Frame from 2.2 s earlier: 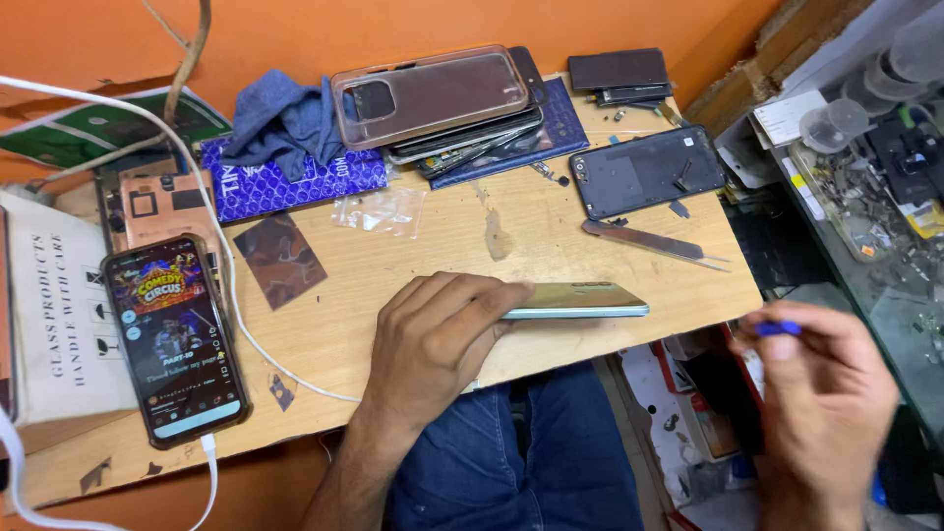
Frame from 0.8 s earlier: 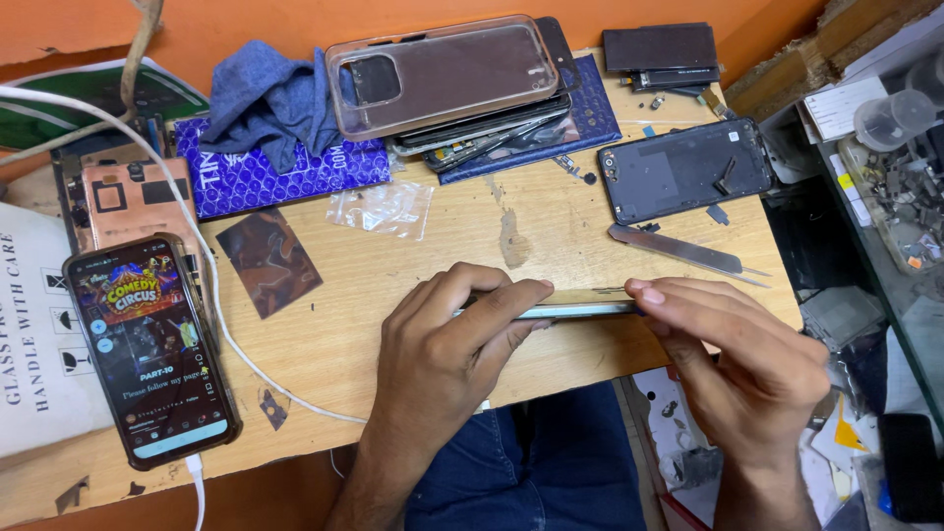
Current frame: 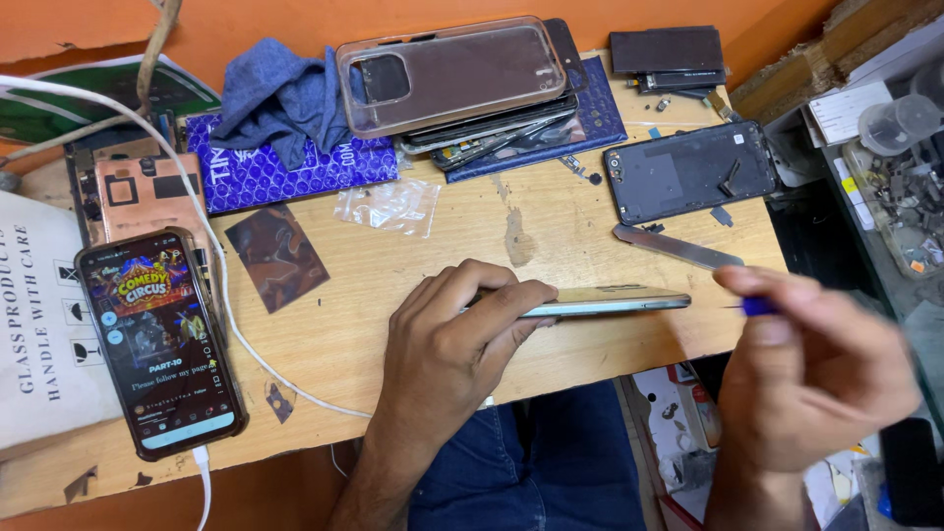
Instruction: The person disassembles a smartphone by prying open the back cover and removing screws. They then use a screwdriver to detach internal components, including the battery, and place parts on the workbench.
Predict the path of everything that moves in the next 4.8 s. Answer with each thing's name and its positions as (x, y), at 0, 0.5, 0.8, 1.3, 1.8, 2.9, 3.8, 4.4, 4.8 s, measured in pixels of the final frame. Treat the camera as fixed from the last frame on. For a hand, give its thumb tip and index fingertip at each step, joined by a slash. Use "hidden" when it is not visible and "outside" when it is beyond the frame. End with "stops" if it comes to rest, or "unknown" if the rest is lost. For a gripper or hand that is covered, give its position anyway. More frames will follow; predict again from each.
smartphone body: (583, 301) (581, 299) (579, 288) (567, 282) (557, 279) (566, 278) (560, 284) (564, 233) (631, 249)
mint green phone back cover: (586, 307) (584, 303) (579, 291) (570, 291) (561, 287) (570, 286) (563, 291) (568, 236) (638, 255)
blue-handled SIM ejector pin: (757, 305) hidden hidden hidden hidden (634, 45) hidden hidden hidden
SIM card tray: hidden hidden hidden hidden hidden (556, 66) (490, 69) stops
left hand: (546, 326)/(543, 294) (549, 322)/(543, 288) (549, 317)/(544, 281) (536, 314)/(533, 277) (525, 306)/(525, 263) (528, 306)/(528, 258) (519, 311)/(515, 269) (519, 285)/(506, 250) (546, 373)/(572, 299)
right hand: (765, 299)/(789, 279) (672, 321)/(679, 295) (686, 309)/(695, 299) (657, 299)/(646, 260) (653, 302)/(609, 252) (558, 78)/(554, 57) (649, 85)/(617, 49) (664, 244)/(710, 177) (633, 256)/(688, 151)

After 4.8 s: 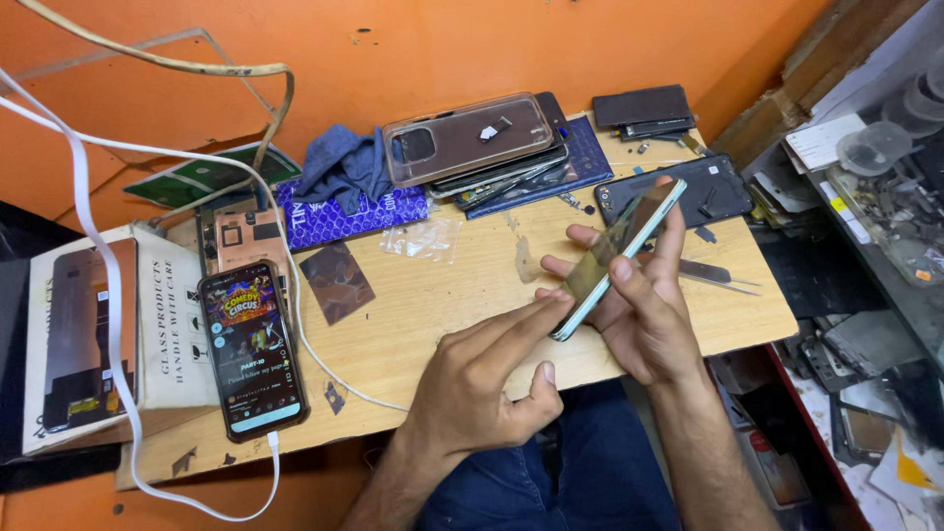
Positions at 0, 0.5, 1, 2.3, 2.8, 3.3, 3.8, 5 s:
smartphone body: (617, 257) (608, 264) (608, 269) (609, 279) (606, 273) (600, 271) (619, 262) (530, 293)
mint green phone back cover: (622, 261) (613, 266) (611, 270) (610, 283) (606, 274) (600, 272) (622, 265) hidden
left hand: (550, 364)/(564, 295) (542, 352)/(557, 313) (545, 360)/(549, 323) (537, 345)/(544, 307) (539, 345)/(551, 308) (524, 343)/(554, 299) (537, 357)/(566, 307) (488, 349)/(450, 307)
right hand: (617, 261)/(667, 179) (606, 269)/(656, 197) (601, 275)/(662, 200) (578, 312)/(684, 217) (555, 330)/(677, 220) (555, 327)/(671, 207) (593, 311)/(677, 198) (535, 299)/(529, 265)

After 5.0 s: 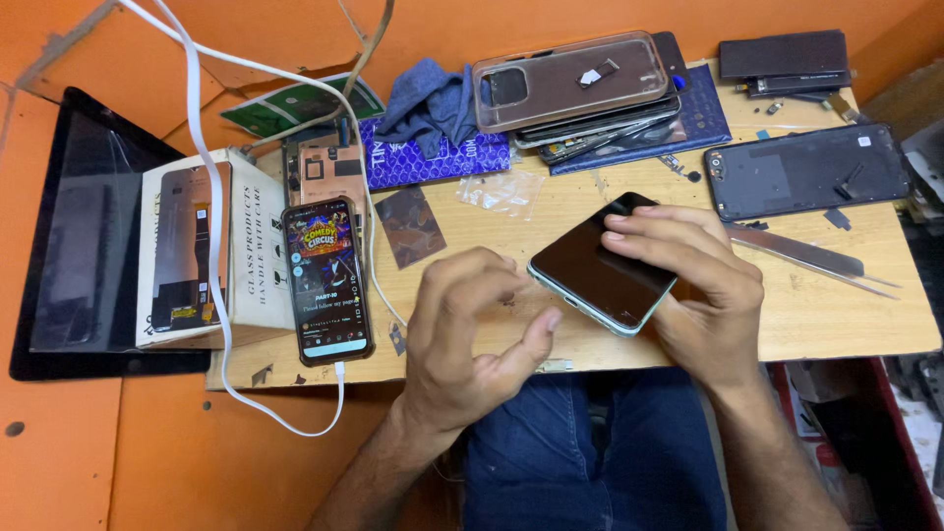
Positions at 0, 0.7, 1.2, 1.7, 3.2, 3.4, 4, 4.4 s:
smartphone body: (608, 263) (610, 279) (602, 282) (597, 275) (601, 299) (618, 302) (608, 297) (610, 288)
left hand: (555, 315)/(523, 267) (584, 323)/(571, 301) (575, 318)/(576, 311) (568, 339)/(561, 327) (575, 315)/(573, 294) (580, 316)/(577, 299) (597, 347)/(618, 324) (646, 344)/(640, 335)
right hand: (612, 270)/(612, 233) (616, 282)/(614, 249) (607, 285)/(604, 256) (607, 284)/(597, 253) (603, 325)/(640, 306) (607, 323)/(676, 293) (619, 313)/(666, 303) (617, 310)/(669, 301)

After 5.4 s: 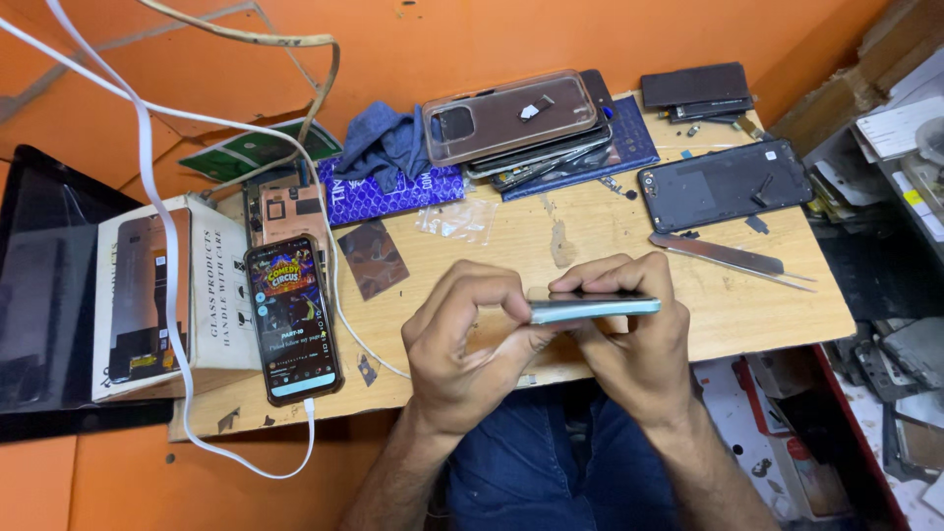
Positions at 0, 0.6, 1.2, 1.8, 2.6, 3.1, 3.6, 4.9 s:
smartphone body: (590, 304) (558, 293) (544, 280) (525, 282) (510, 279) hidden hidden (563, 241)
left hand: (558, 320)/(525, 304) (533, 316)/(510, 287) (518, 303)/(507, 273) (483, 294)/(494, 259) (472, 278)/(479, 257) (454, 287)/(463, 272) (436, 266)/(442, 255) (531, 344)/(536, 288)
right hand: (563, 306)/(603, 282) (563, 299)/(588, 274) (557, 295)/(563, 262) (554, 300)/(532, 265) (528, 290)/(517, 263) (515, 285)/(505, 268) (503, 264)/(492, 245) (558, 298)/(590, 190)

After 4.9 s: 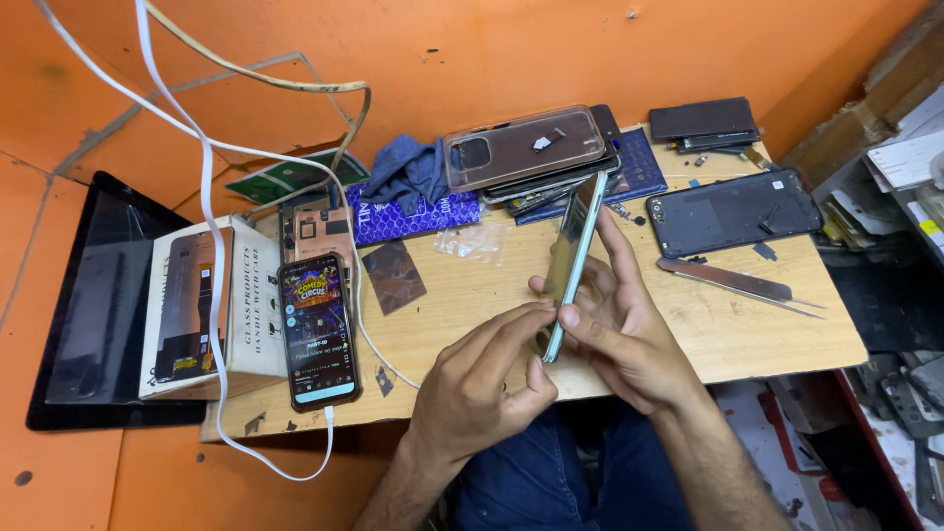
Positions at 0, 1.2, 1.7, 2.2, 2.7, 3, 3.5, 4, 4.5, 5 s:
smartphone body: (572, 263) (591, 265) (601, 262) (601, 262) (612, 264) (623, 257) (623, 269) (640, 270) (599, 317) (588, 329)
mint green phone back cover: (580, 267) (595, 268) (601, 261) (600, 262) (606, 260) (604, 250) (568, 239) (504, 228) (531, 122) (530, 131)
left hand: (540, 360)/(545, 305) (547, 354)/(546, 313) (548, 354)/(552, 308) (553, 350)/(554, 312) (563, 340)/(564, 302) (577, 313)/(587, 256) (530, 279)/(539, 238) (460, 255)/(476, 225) (470, 106)/(493, 90) (485, 107)/(495, 92)
right hand: (566, 316)/(599, 215) (565, 329)/(634, 223) (562, 328)/(653, 224) (546, 357)/(648, 228) (543, 359)/(655, 239) (553, 354)/(659, 239) (583, 352)/(654, 237) (634, 305)/(647, 230) (597, 317)/(589, 267) (584, 326)/(593, 283)

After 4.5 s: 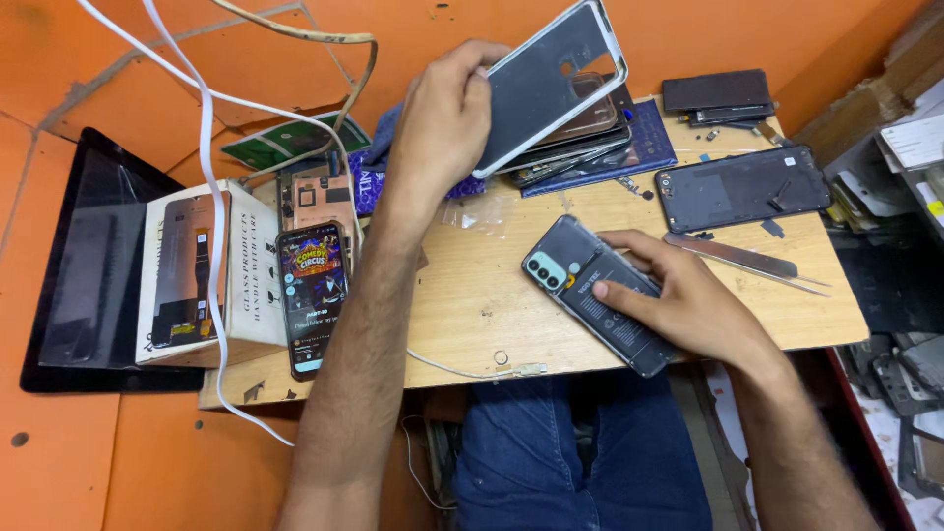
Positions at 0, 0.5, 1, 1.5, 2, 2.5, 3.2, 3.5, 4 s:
smartphone body: (602, 292) (591, 304) (598, 307) (603, 293) (590, 291) (580, 294) (567, 303) (559, 302) (597, 284)
mint green phone back cover: (540, 89) (538, 99) (538, 85) (557, 204) (578, 202) (575, 206) (559, 223) (552, 225) (558, 214)
left hand: (477, 70)/(502, 54) (493, 73)/(503, 57) (477, 65)/(489, 51) (529, 190)/(518, 169) (552, 218)/(534, 170) (546, 218)/(533, 169) (539, 267)/(541, 237) (524, 259)/(525, 227) (494, 299)/(509, 276)
right hand: (600, 292)/(594, 242) (586, 301)/(597, 258) (589, 305)/(586, 259) (599, 320)/(595, 253) (595, 322)/(575, 252) (584, 325)/(565, 264) (562, 322)/(564, 265) (563, 305)/(576, 263) (673, 373)/(695, 373)

